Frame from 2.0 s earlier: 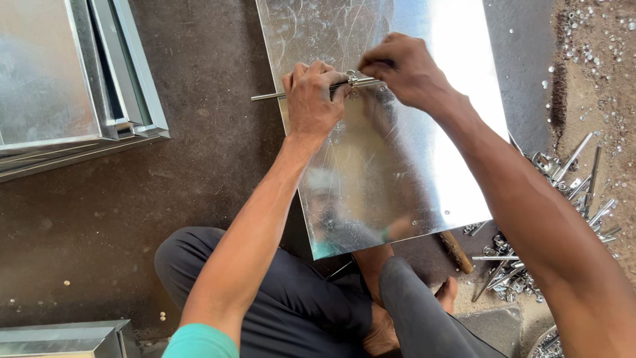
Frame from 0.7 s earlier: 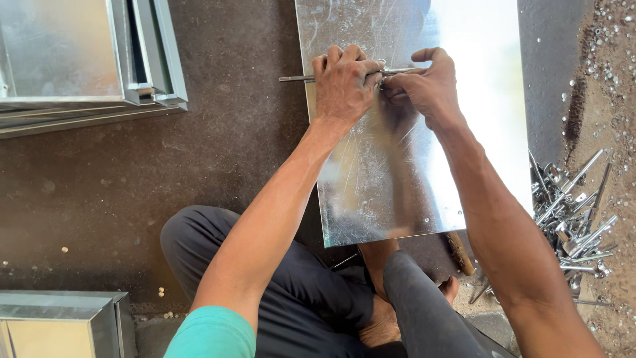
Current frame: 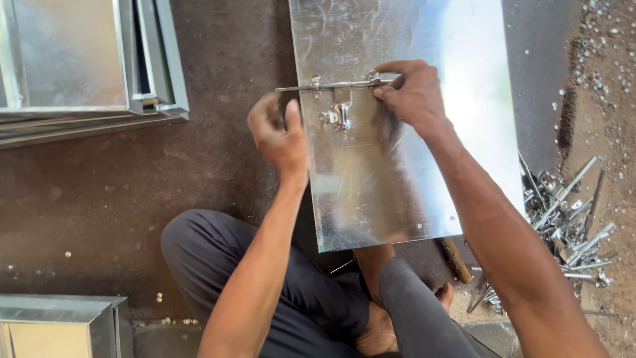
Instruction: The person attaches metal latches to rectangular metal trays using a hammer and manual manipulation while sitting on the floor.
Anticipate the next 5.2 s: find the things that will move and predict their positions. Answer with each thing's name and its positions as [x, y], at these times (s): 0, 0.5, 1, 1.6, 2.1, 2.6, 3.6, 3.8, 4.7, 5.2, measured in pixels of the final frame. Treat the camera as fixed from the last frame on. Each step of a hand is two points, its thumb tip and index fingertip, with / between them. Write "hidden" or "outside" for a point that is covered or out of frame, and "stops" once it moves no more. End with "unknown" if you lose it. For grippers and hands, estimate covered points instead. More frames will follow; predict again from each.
rectangular metal tray: [405, 114] [464, 145] [538, 112] [401, 118] [368, 71] [375, 46] [348, 88] [358, 86] [360, 75] [358, 85]
metal rod latch: [358, 85] [451, 40] [436, 131] [423, 214] [381, 152] [383, 125] [363, 198] [365, 200] [363, 202] [367, 206]
wooden-handled hammer: [454, 259] [454, 259] [454, 259] [454, 259] [454, 259] [454, 259] [433, 184] [414, 161] [431, 154] [488, 141]
steel anvil block: hidden hidden hidden hidden [361, 199] [376, 133] hidden hidden hidden hidden
left hand: [293, 106]/[276, 97] [440, 180]/[402, 55] [477, 234]/[570, 220] [373, 175]/[380, 158] [338, 93]/[360, 79] [334, 63]/[360, 56] [323, 140]/[335, 132] [323, 138]/[336, 130] [323, 135]/[337, 126] [327, 141]/[343, 134]
right hand: [379, 91]/[380, 68] [487, 64]/[480, 29] [498, 131]/[482, 114] [435, 169]/[409, 158] [353, 212]/[376, 156] [387, 94]/[401, 93] [445, 247]/[440, 242] [427, 214]/[421, 224] [440, 205]/[435, 219] [457, 206]/[463, 211]

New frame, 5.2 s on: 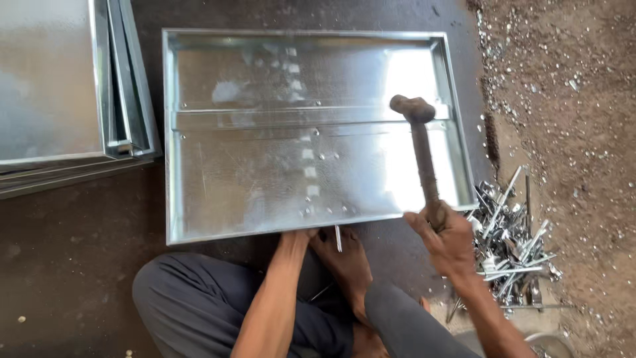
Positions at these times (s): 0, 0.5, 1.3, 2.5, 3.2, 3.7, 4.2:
rectangular metal tray: [313, 129] [337, 119] [347, 121] [365, 115] [347, 114] [258, 60] outside
metal rod latch: [338, 238] [359, 228] [368, 225] [368, 225] [374, 216] [323, 39] outside
wooden-handled hammer: [423, 159] [451, 156] [425, 159] [455, 231] [417, 258] [383, 202] [383, 202]
left hand: [293, 181]/[307, 173] [324, 191]/[333, 178] [354, 225]/[368, 185] [339, 203]/[375, 172] [350, 203]/[357, 195] unknown
right hand: [410, 217]/[418, 222] [421, 210]/[436, 205] [421, 209]/[431, 214] [405, 209]/[405, 222] [436, 284]/[443, 279] [351, 198]/[346, 188] [11, 266]/outside

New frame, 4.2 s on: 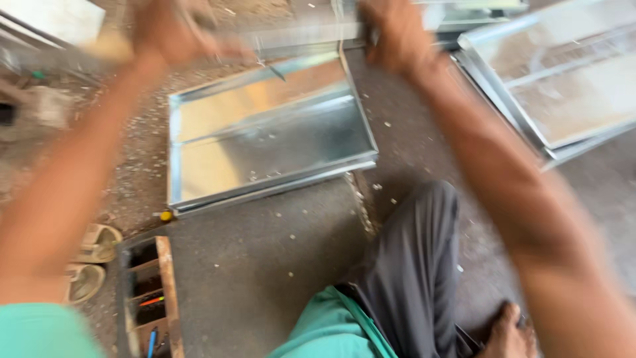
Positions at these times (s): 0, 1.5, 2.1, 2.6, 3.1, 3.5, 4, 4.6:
rectangular metal tray: [268, 35] [224, 95] [286, 75] [286, 75] [286, 75] [286, 75] [286, 75] hidden
rectangular metal tray: [566, 75] [566, 75] outside outside outside outside [550, 253] [540, 229]
wooden-handled hammer: [522, 322] [522, 322] [522, 322] [522, 322] [522, 322] [522, 322] [525, 353] outside
steel anvil block: [583, 241] [583, 241] [583, 241] [583, 241] outside [582, 263] hidden hidden
right hand: [394, 65]/[387, 59] [326, 119]/[318, 111] [556, 54]/[549, 37] outside outside [541, 239]/[583, 253] outside/[518, 352] outside

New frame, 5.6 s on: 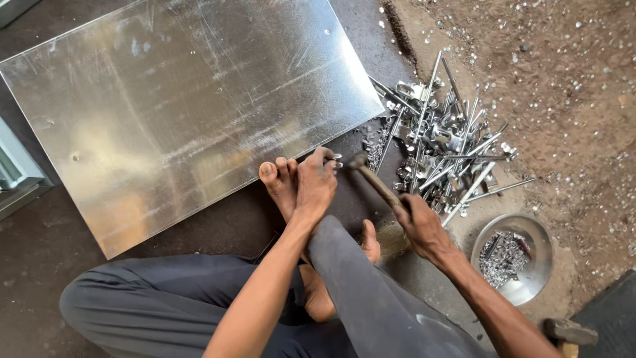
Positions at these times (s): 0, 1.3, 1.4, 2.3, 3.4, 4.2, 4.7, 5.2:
metal rod latch: hidden [432, 115] [432, 115] [432, 115] [334, 93] [274, 165] [256, 196] [258, 195]
wooden-handled hammer: [380, 187] [401, 224] stops
small metal latch bracket: [336, 161] [410, 159] [406, 165] [387, 166] [213, 133] [216, 120] [224, 133] [229, 141]
left hand: [333, 163]/[333, 159] [405, 172]/[411, 151] [405, 172]/[409, 159] [395, 164]/[393, 157] [244, 161]/[239, 144] [226, 121]/[217, 106] [218, 140]/[223, 131] [225, 142]/[233, 142]
right hand: [396, 211]/[401, 201] [419, 159]/[423, 157] [421, 166]/[419, 160] [412, 187]/[416, 188] [347, 116]/[346, 124] [301, 156]/[303, 167] [274, 189]/[276, 196] [279, 186]/[282, 194]

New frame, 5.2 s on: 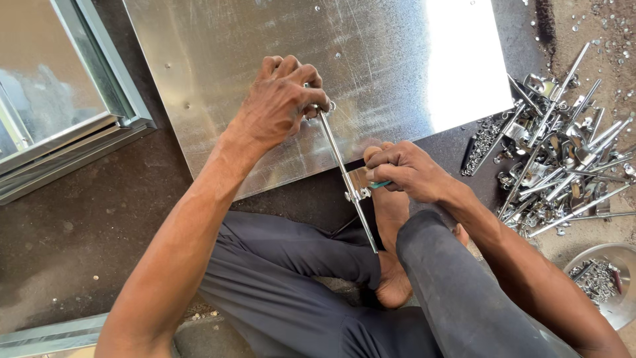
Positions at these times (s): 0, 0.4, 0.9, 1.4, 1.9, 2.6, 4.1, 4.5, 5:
metal rod latch: [350, 181] [352, 178] [369, 93] [351, 107] [332, 134] [332, 129] [331, 128] [335, 123] [333, 118]
small metal latch bracket: [320, 107] [345, 92] [384, 68] [365, 89] [323, 115] [325, 110] [325, 116] [329, 102] [326, 92]
left hand: [316, 108]/[324, 110] [321, 139]/[344, 150] [324, 114]/[316, 107] [317, 182]/[312, 172] [321, 163]/[315, 144] [329, 156]/[329, 148] [321, 147]/[319, 142] [327, 130]/[331, 136] [330, 162]/[332, 169]
right hand: [371, 174]/[369, 181] [374, 168]/[364, 165] [391, 119]/[371, 113] [369, 136]/[358, 125] [358, 146]/[348, 125] [372, 138]/[352, 115] [369, 134]/[352, 118] [363, 132]/[355, 114] [361, 128]/[354, 108]

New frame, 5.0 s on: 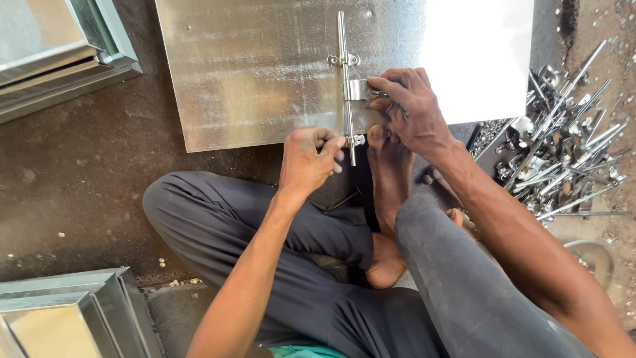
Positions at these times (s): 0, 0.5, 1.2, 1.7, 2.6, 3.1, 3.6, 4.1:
metal rod latch: [350, 89] [358, 87] [356, 101] [363, 109] [353, 104] [354, 103] stops
small metal latch bracket: [344, 61] [355, 60] [356, 59] [355, 46] [346, 38] stops
black marker pen: hidden hidden hidden [479, 150] [492, 151] [483, 133] [377, 121] [370, 121]
left hand: [341, 138]/[342, 146] [345, 128]/[343, 114] [353, 54]/[340, 39] [357, 76]/[334, 16] [351, 118]/[343, 24] [352, 114]/[345, 25] [348, 107]/[342, 20] [349, 107]/[345, 22]
right hand: [376, 104]/[373, 82] [383, 102]/[383, 83] [394, 111]/[378, 93] [491, 144]/[497, 150] [481, 164]/[489, 157] [468, 136]/[464, 136] [372, 124]/[373, 112] [365, 126]/[363, 113]

